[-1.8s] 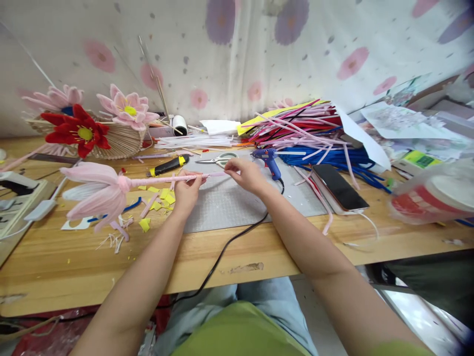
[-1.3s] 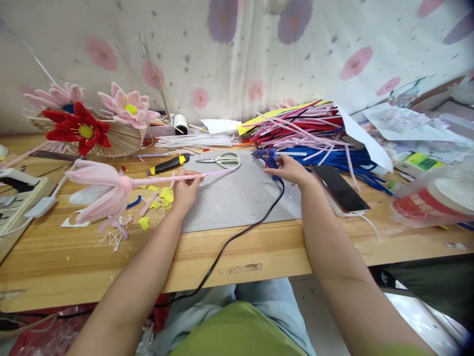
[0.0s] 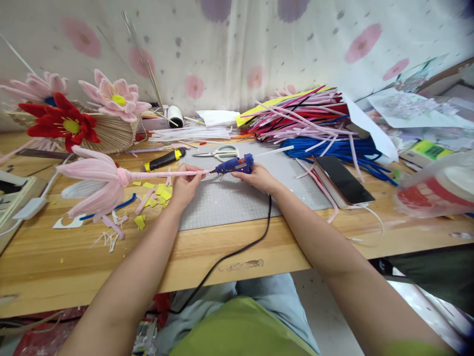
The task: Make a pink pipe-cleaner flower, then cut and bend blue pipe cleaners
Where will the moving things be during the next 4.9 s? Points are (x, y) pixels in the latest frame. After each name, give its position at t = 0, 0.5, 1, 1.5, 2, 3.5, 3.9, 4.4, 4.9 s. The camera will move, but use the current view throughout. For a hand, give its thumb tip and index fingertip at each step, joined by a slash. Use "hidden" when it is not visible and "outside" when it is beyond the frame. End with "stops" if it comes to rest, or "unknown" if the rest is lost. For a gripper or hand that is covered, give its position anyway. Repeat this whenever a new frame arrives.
pink pipe-cleaner flower: (117, 179) (116, 179) (117, 179) (116, 178) (114, 178) (109, 174) (109, 178) (109, 176) (109, 172)
blue hot glue gun: (237, 164) (237, 165) (238, 164) (239, 164) (270, 148) (268, 152) stops
right hand: (232, 174)/(235, 173) (232, 174)/(233, 172) (232, 173)/(233, 171) (234, 173)/(238, 173) (262, 152)/(268, 152) (208, 180)/(212, 178) (211, 182)/(215, 179) (215, 167)/(215, 166) (219, 162)/(218, 166)

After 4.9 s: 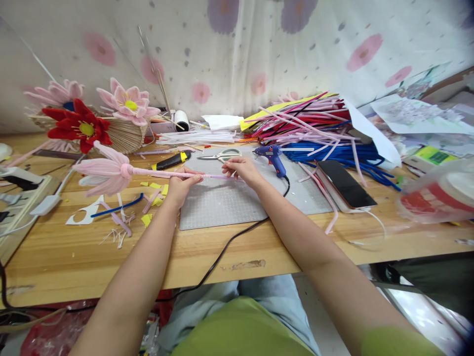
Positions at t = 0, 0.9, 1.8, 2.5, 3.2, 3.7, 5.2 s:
pink pipe-cleaner flower: (121, 172) (122, 173) (124, 176) (124, 178) (147, 162) (107, 155) (107, 182)
white-handled scissors: (223, 156) (223, 156) (223, 156) (223, 156) (223, 156) (223, 155) (214, 178)
left hand: (203, 176)/(196, 177) (202, 175)/(195, 176) (205, 176)/(200, 177) (207, 178)/(201, 178) (159, 154)/(167, 160) (124, 153)/(133, 154) (117, 170)/(125, 163)
right hand: (223, 164)/(223, 168) (221, 167)/(217, 166) (211, 172)/(211, 180) (214, 168)/(213, 179) (222, 165)/(223, 173) (230, 155)/(228, 160) (210, 180)/(218, 171)

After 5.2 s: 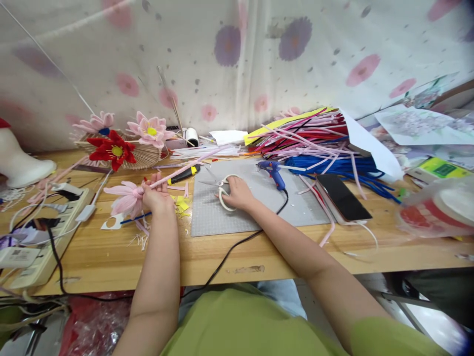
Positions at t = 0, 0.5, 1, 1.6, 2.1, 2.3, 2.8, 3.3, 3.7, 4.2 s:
pink pipe-cleaner flower: (135, 196) (142, 194) (144, 194) (144, 193) (140, 194) stops
white-handled scissors: (221, 191) (211, 183) (211, 181) (213, 180) (212, 182) (213, 182) (215, 180) (215, 180) (213, 182) (218, 180)
left hand: (142, 185)/(148, 180) (152, 187)/(157, 182) (154, 188)/(158, 186) (157, 186)/(160, 185) (153, 187)/(156, 186) stops
right hand: (218, 193)/(225, 184) (206, 186)/(215, 179) (205, 184)/(212, 180) (211, 184)/(215, 181) (211, 187)/(215, 184) (210, 188)/(214, 184) (209, 186)/(214, 180) (213, 186)/(215, 183) (212, 188)/(215, 184) (217, 192)/(213, 185)

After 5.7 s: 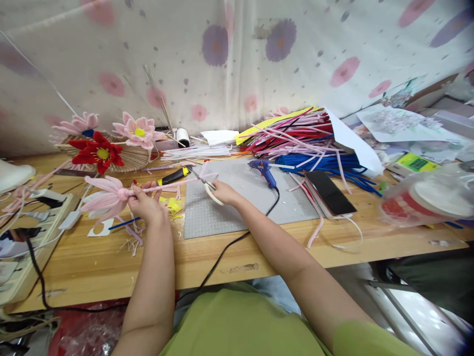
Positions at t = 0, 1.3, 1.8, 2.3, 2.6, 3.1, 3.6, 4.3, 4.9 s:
pink pipe-cleaner flower: (117, 196) (114, 185) (126, 182) (126, 183) (129, 186) (128, 191) (129, 193) (129, 183) (128, 187)
white-handled scissors: (207, 186) (229, 173) (235, 178) stops
left hand: (133, 188)/(138, 187) (133, 182)/(138, 180) (143, 177)/(148, 179) (145, 179)/(149, 180) (147, 180)/(151, 181) (145, 182)/(151, 184) (145, 184)/(149, 185) (151, 177)/(152, 180) (146, 180)/(150, 181)
right hand: (209, 195)/(211, 191) (230, 176)/(229, 173) (201, 184)/(205, 191) (201, 181)/(208, 188) (206, 175)/(210, 186) (205, 177)/(208, 183) (204, 177)/(208, 181) (203, 178)/(209, 187) (206, 174)/(208, 183)

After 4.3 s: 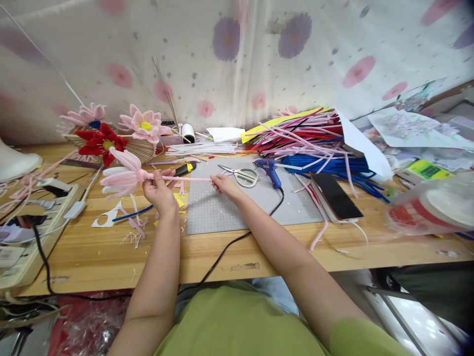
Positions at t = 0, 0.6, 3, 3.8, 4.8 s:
pink pipe-cleaner flower: (135, 175) (134, 179) (207, 178) (206, 178) (217, 160)
left hand: (156, 171)/(158, 174) (152, 173)/(155, 175) (186, 170)/(195, 168) (178, 167)/(199, 168) (199, 173)/(210, 172)

